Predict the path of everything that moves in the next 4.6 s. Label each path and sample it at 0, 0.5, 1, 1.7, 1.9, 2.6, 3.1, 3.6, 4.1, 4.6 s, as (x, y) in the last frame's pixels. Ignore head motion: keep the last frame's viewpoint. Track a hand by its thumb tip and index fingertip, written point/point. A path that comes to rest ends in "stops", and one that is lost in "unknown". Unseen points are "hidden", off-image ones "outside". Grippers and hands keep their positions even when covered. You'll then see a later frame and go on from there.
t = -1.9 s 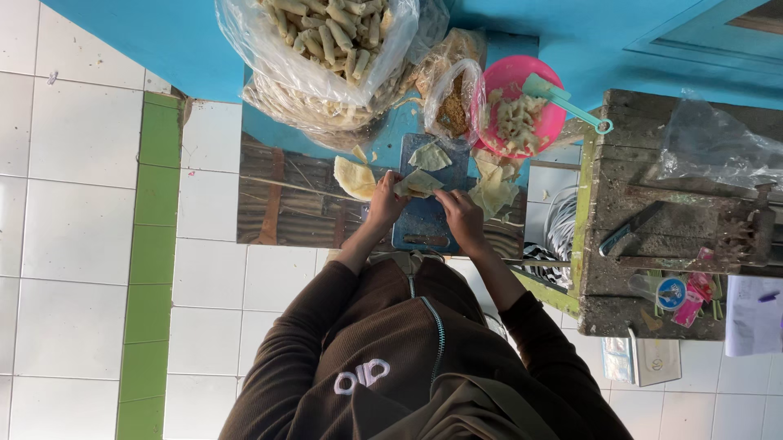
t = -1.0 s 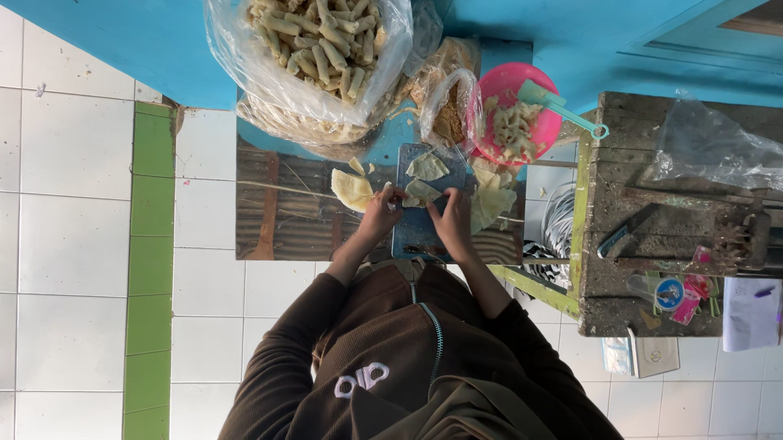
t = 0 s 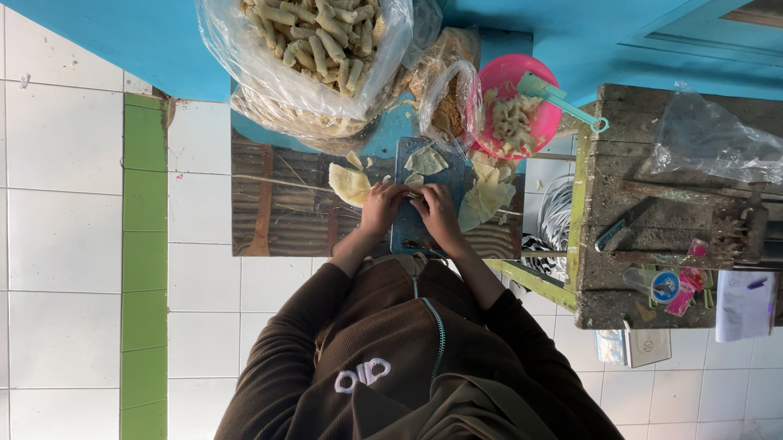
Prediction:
pale pastry wrapper with filling: (414, 187) (412, 187) (410, 189) (409, 189) (410, 187) (409, 187) (409, 190) (413, 190) (418, 188) (385, 132)
left hand: (406, 193)/(407, 189) (405, 194)/(410, 189) (405, 194)/(408, 190) (404, 198)/(405, 191) (407, 190)/(399, 187) (405, 192)/(399, 189) (405, 193)/(404, 187) (409, 190)/(401, 185) (413, 192)/(413, 180) (386, 148)/(380, 138)
right hand: (413, 200)/(417, 190) (416, 190)/(414, 183) (414, 192)/(414, 187) (413, 196)/(415, 190) (412, 187)/(419, 184) (415, 186)/(419, 183) (416, 193)/(417, 185) (420, 195)/(416, 187) (430, 191)/(424, 187) (452, 158)/(460, 148)

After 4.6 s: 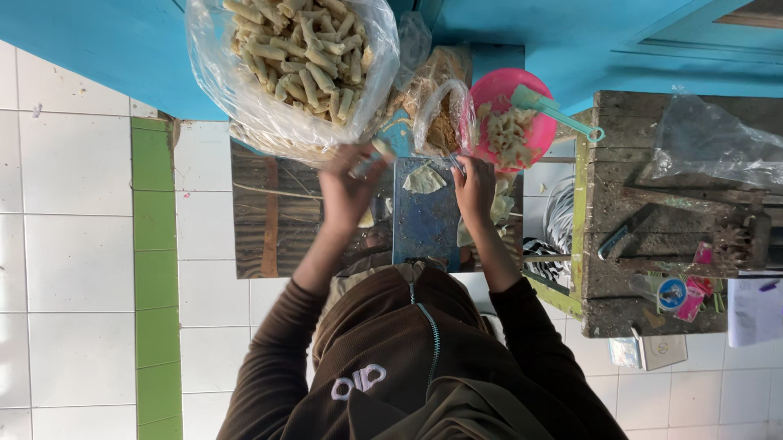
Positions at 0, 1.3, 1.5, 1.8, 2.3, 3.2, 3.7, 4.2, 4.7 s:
small spoon: (453, 159) (445, 183) (442, 184) (457, 143) hidden hidden hidden hidden hidden
left hand: (383, 164)/(377, 156) (414, 175)/(410, 170) (410, 178)/(406, 164) (410, 178)/(406, 161) (419, 185)/(414, 164) (419, 176)/(422, 171) (423, 174)/(415, 170) (423, 173)/(419, 170) (428, 167)/(424, 165)
right hand: (452, 168)/(459, 158) (457, 192)/(457, 183) (462, 197)/(458, 188) (468, 157)/(475, 146) (432, 177)/(442, 174) (423, 173)/(427, 169) (426, 172)/(431, 170) (430, 170)/(436, 168) (436, 170)/(438, 164)

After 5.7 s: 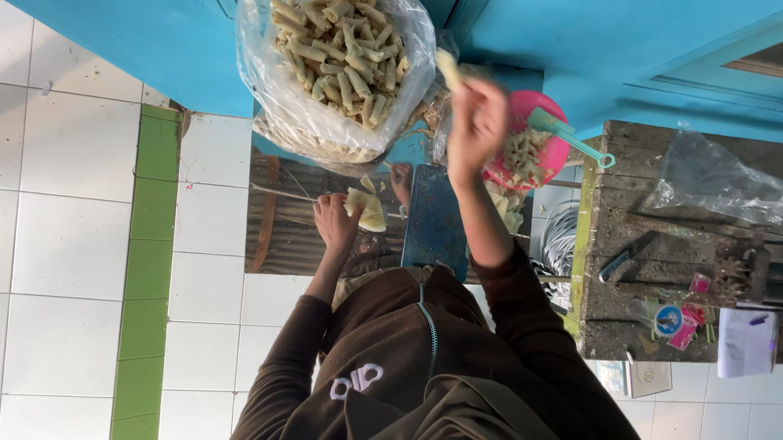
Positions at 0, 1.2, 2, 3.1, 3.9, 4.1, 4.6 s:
stack of yellowish pastry wrappers: (366, 210) (400, 217) (402, 218) (403, 207) (405, 213) (404, 213) (387, 206)
thin pale pastry wrapper: hidden hidden hidden hidden (435, 210) (452, 204) (435, 196)
left hand: (359, 207)/(345, 198) (382, 207)/(393, 203) (380, 209)/(396, 205) (404, 214)/(412, 209) (392, 210)/(403, 208) (386, 210)/(396, 209) (370, 206)/(380, 201)
right hand: (461, 91)/(471, 83) (463, 189)/(444, 191) (422, 205)/(422, 201) (418, 215)/(415, 212) (450, 204)/(439, 200) (469, 198)/(465, 197) (437, 210)/(428, 198)

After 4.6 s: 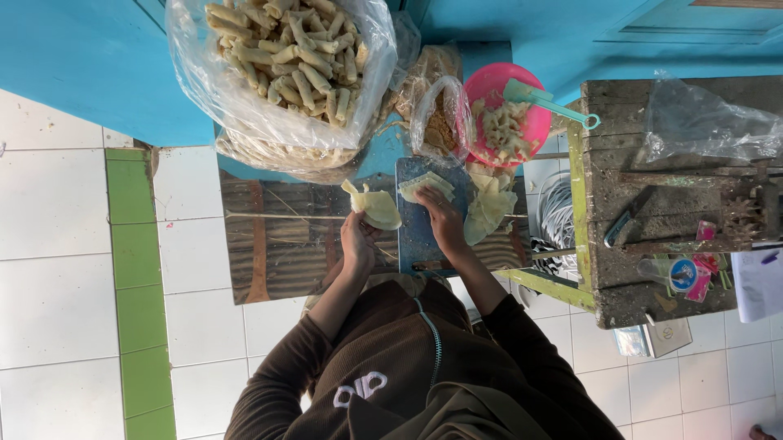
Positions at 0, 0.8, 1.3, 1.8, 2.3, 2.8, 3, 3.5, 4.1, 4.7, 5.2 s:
stack of yellowish pastry wrappers: (377, 208) (397, 205) (384, 209) (385, 204) (393, 197) (394, 209) (393, 214) (378, 207) (395, 204) (394, 214) (384, 210)
thin pale pastry wrapper: hidden hidden hidden hidden hidden (423, 211) (440, 205) (428, 201) (433, 199) hidden hidden
left hand: (359, 211)/(369, 204) (386, 207)/(396, 203) (367, 209)/(377, 203) (366, 205)/(377, 197) (369, 203)/(397, 199) (385, 210)/(396, 209) (381, 212)/(391, 212) (367, 208)/(376, 204) (374, 206)/(394, 208) (379, 211)/(391, 213) (368, 209)/(380, 211)
right hand: (428, 203)/(418, 192) (415, 201)/(413, 196) (436, 208)/(422, 194) (421, 215)/(423, 198) (400, 212)/(402, 204) (445, 200)/(435, 198) (461, 193)/(458, 189) (431, 220)/(419, 207) (404, 220)/(408, 211) (452, 202)/(441, 201) (430, 227)/(420, 214)

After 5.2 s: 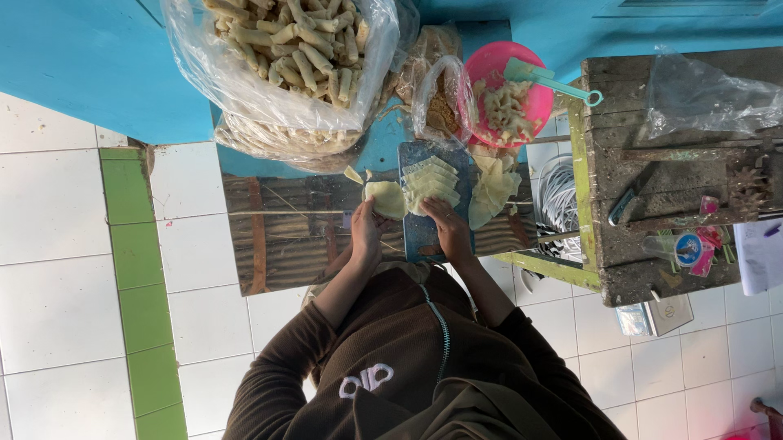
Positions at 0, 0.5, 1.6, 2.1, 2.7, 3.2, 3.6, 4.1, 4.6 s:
stack of yellowish pastry wrappers: (385, 199) (400, 200) (381, 200) (387, 200) (399, 194) (399, 201) (385, 200) (384, 201) (407, 201)
thin pale pastry wrapper: hidden hidden hidden hidden hidden (424, 200) (429, 205) (428, 208) (427, 219)
left hand: (369, 199)/(381, 200) (374, 198)/(400, 201) (372, 200)/(379, 198) (370, 200)/(385, 198) (386, 203)/(404, 220) (385, 200)/(400, 199) (366, 198)/(381, 194) (384, 201)/(388, 198) (406, 211)/(407, 201)
right hand: (433, 214)/(422, 201) (410, 217)/(415, 203) (436, 220)/(423, 205) (426, 225)/(428, 205) (409, 208)/(416, 197) (449, 193)/(440, 191) (447, 209)/(446, 195) (429, 230)/(421, 214) (432, 210)/(428, 197)

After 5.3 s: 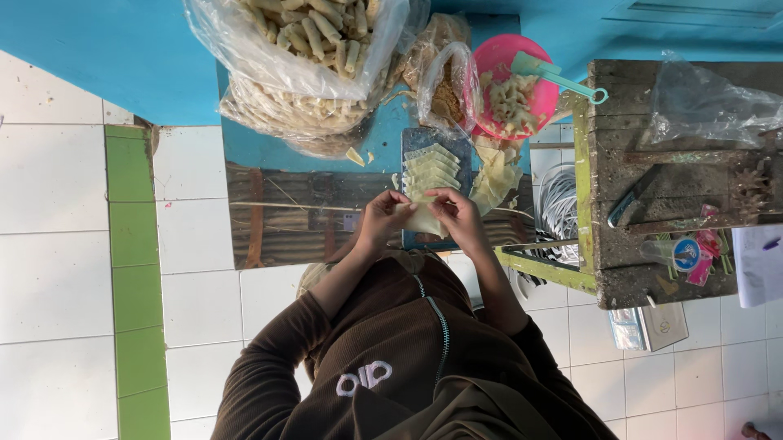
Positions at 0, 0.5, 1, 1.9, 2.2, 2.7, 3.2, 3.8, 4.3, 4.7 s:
small lump of white dough: hidden hidden hidden hidden hidden (495, 122) (459, 176) (427, 199) (447, 176) (443, 170)
left hand: (414, 206)/(410, 203) (418, 212)/(412, 204) (411, 210)/(409, 198) (411, 207)/(413, 198) (473, 161)/(472, 156) (477, 147)/(479, 151) (418, 184)/(421, 171) (432, 214)/(408, 175) (438, 204)/(411, 165) (437, 207)/(411, 167)
right hand: (429, 206)/(426, 193) (442, 211)/(442, 210) (439, 204)/(447, 202) (515, 115)/(510, 91) (506, 117)/(493, 90) (500, 113)/(489, 110) (479, 179)/(464, 178) (447, 215)/(428, 197) (448, 182)/(447, 174) (427, 184)/(445, 168)

